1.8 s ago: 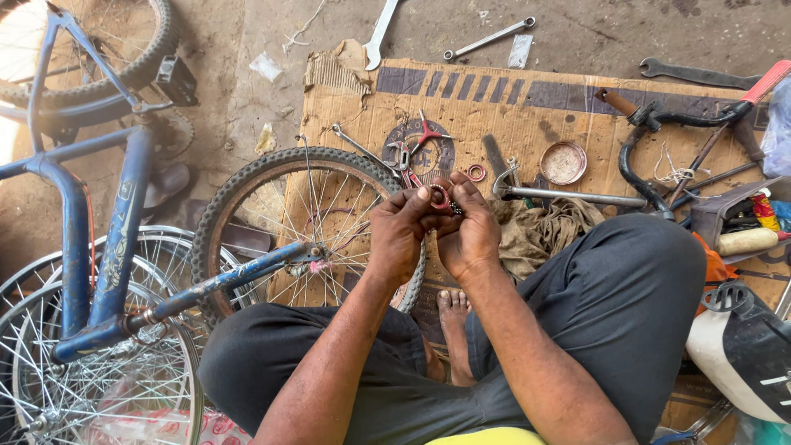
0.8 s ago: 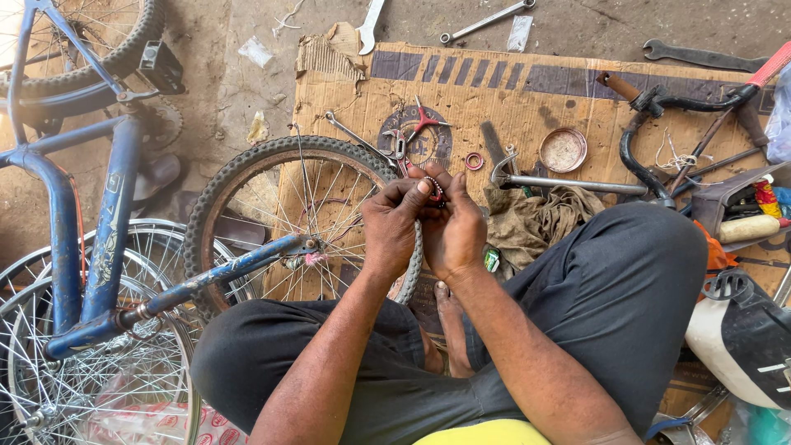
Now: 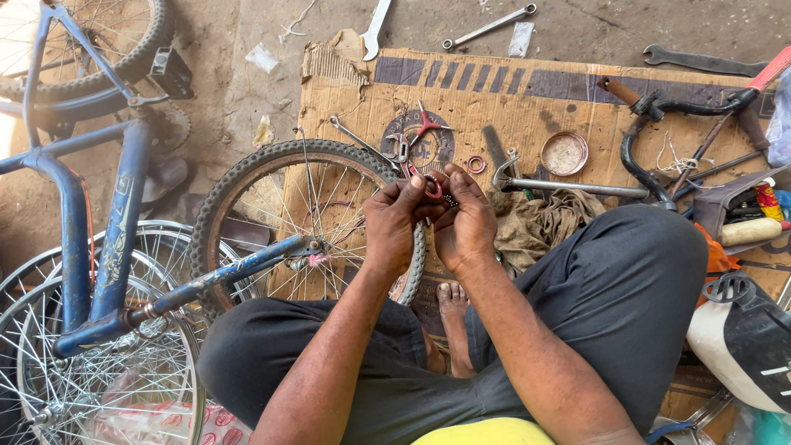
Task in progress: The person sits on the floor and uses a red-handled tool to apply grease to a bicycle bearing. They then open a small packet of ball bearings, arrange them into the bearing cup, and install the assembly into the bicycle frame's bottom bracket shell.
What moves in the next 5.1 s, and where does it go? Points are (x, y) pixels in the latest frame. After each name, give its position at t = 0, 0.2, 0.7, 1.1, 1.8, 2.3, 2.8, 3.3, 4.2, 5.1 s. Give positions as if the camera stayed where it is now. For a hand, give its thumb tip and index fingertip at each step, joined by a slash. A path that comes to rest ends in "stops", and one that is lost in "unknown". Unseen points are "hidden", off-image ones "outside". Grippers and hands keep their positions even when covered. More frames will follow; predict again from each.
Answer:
loose steel bearing balls: (451, 200) (446, 194) (441, 199) (443, 193) (442, 193) (447, 193) (451, 193) (437, 191) (449, 195) (444, 198)
right hand: (465, 176)/(449, 170) (475, 173)/(441, 169) (466, 178)/(428, 168) (465, 168)/(434, 167) (470, 175)/(433, 168) (458, 176)/(422, 168) (464, 176)/(450, 169) (465, 176)/(429, 169) (464, 175)/(449, 167) (472, 172)/(441, 170)

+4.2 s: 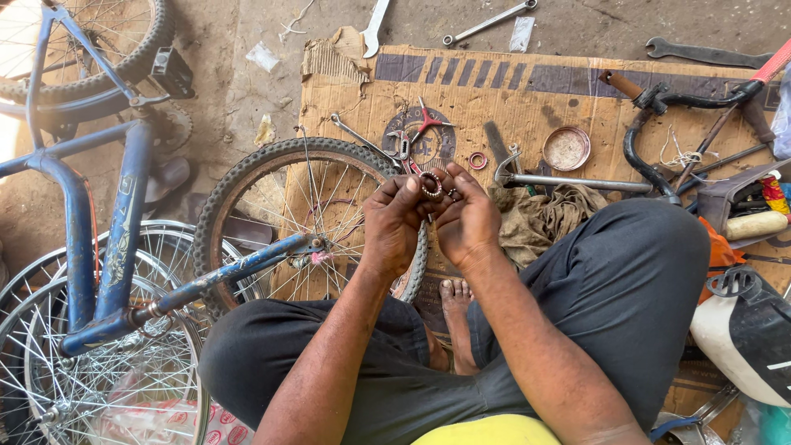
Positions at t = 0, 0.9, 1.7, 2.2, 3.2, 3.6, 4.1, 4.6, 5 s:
greased metal bearing cup: (429, 184) (426, 192) (413, 198) (414, 196) (420, 195) (427, 190) stops
left hand: (415, 182)/(422, 183) (413, 185)/(422, 187) (386, 181)/(407, 182) (388, 180)/(406, 181) (395, 179)/(412, 182) (414, 182)/(424, 184) (422, 186)/(426, 188) stops
right hand: (467, 172)/(452, 164) (476, 170)/(444, 168) (444, 193)/(437, 167) (437, 194)/(436, 167) (477, 173)/(459, 172) (477, 178)/(445, 169) (472, 183)/(439, 172) stops

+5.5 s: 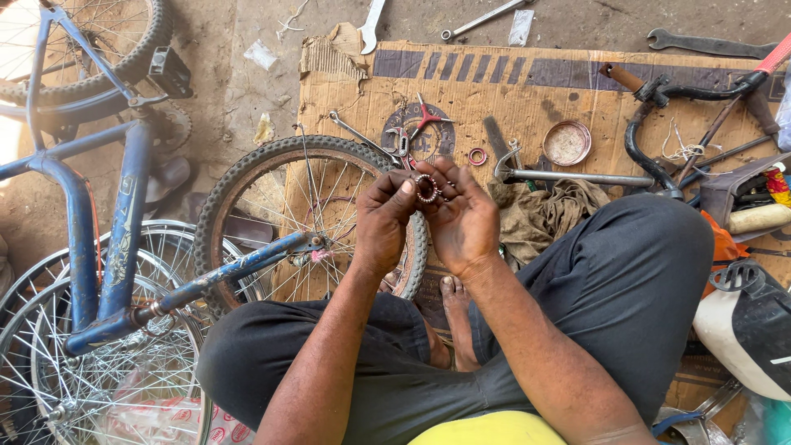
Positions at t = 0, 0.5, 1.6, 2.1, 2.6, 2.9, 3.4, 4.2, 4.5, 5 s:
greased metal bearing cup: (425, 188) (424, 191) (431, 198) (426, 207) (429, 204) (429, 205) (430, 203) (425, 193) stops
right hand: (468, 169)/(444, 164) (472, 173)/(439, 164) (449, 178)/(437, 166) (444, 179)/(436, 163) (430, 190)/(435, 161) (442, 179)/(436, 164) (442, 182)/(437, 166) (464, 175)/(453, 170) (440, 216)/(440, 178) (418, 217)/(430, 174)

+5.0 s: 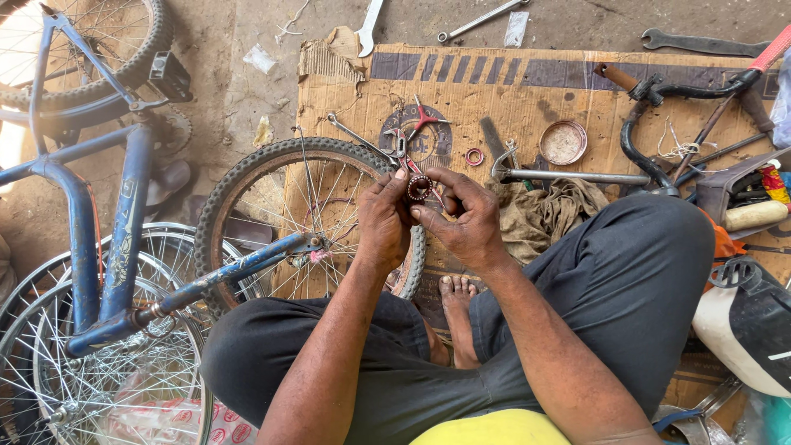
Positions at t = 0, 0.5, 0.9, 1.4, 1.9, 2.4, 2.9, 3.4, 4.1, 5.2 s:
greased metal bearing cup: (420, 188) (420, 189) (450, 161) (438, 175) (431, 181) (422, 189) hidden hidden hidden hidden
small clear packet of ball bearings: hidden hidden (464, 218) (464, 218) (458, 216) (442, 212) (417, 207) (402, 203) (404, 185) (411, 191)
left hand: (398, 172)/(410, 176) (402, 171)/(418, 178) (392, 163)/(409, 174) (388, 161)/(398, 168) (386, 146)/(397, 156) (407, 162)/(420, 174) (403, 176)/(434, 190) (384, 161)/(418, 179) (392, 158)/(409, 167) (401, 161)/(422, 173)
right hand: (416, 214)/(428, 172) (419, 208)/(425, 170) (448, 174)/(458, 150) (443, 187)/(455, 167) (474, 228)/(467, 222) (468, 206)/(472, 200) (449, 175)/(452, 187) (422, 214)/(426, 205) (447, 191)/(442, 187) (424, 194)/(424, 200)

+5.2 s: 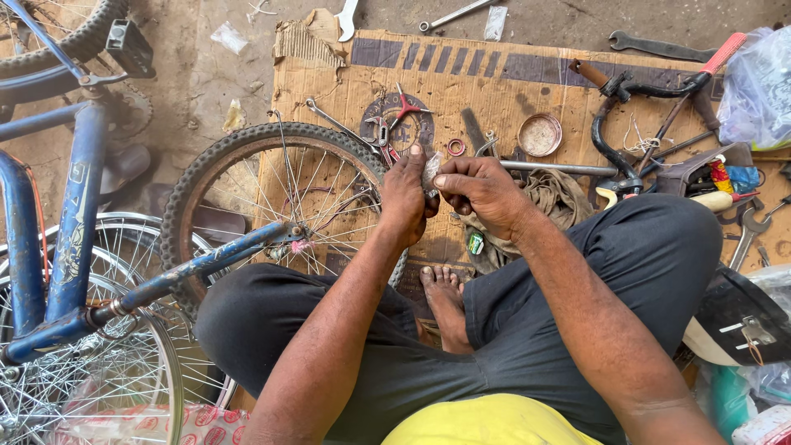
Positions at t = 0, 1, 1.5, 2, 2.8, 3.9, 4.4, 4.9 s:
small clear packet of ball bearings: (431, 173) (474, 161) (500, 160) (451, 172) (434, 179) (438, 184) stops
left hand: (413, 148)/(429, 161) (450, 169)/(441, 178) (438, 161)/(440, 150) (426, 136)/(442, 156) (420, 134)/(437, 159) (442, 143)/(451, 163) (442, 162)/(447, 166) (444, 158)/(439, 174)
right hand: (439, 179)/(437, 185) (461, 168)/(461, 174) (480, 164)/(481, 168) (458, 175)/(460, 181) (449, 179)/(448, 182) (475, 201)/(467, 195) (479, 186)/(461, 180) (475, 183)/(461, 179)

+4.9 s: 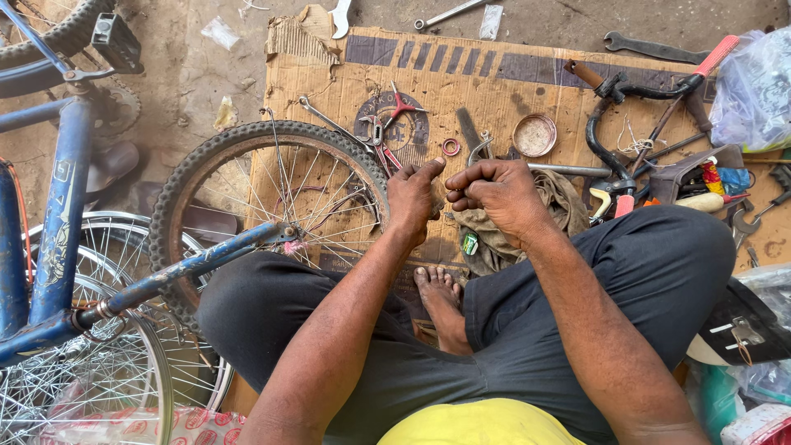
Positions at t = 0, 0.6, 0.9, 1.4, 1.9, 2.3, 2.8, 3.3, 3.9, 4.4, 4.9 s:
small clear packet of ball bearings: (439, 192) (440, 193) (439, 192) (439, 193) (440, 191) (439, 191) (440, 193) (446, 198) (444, 176) (472, 159) (475, 132)
left hand: (438, 162)/(432, 178) (435, 169)/(432, 176) (434, 169)/(434, 174) (434, 169)/(435, 175) (434, 171)/(438, 175) (433, 172)/(438, 174) (435, 172)/(438, 176) (447, 169)/(453, 171) (432, 149)/(440, 151) (455, 193)/(446, 191) (459, 229)/(454, 218)
right hand: (468, 189)/(455, 184) (458, 191)/(450, 186) (467, 187)/(450, 184) (464, 188)/(448, 184) (465, 185)/(450, 184) (463, 182)/(448, 184) (463, 183)/(448, 181) (467, 161)/(463, 164) (473, 146)/(459, 170) (482, 163)/(477, 143) (486, 146)/(480, 134)

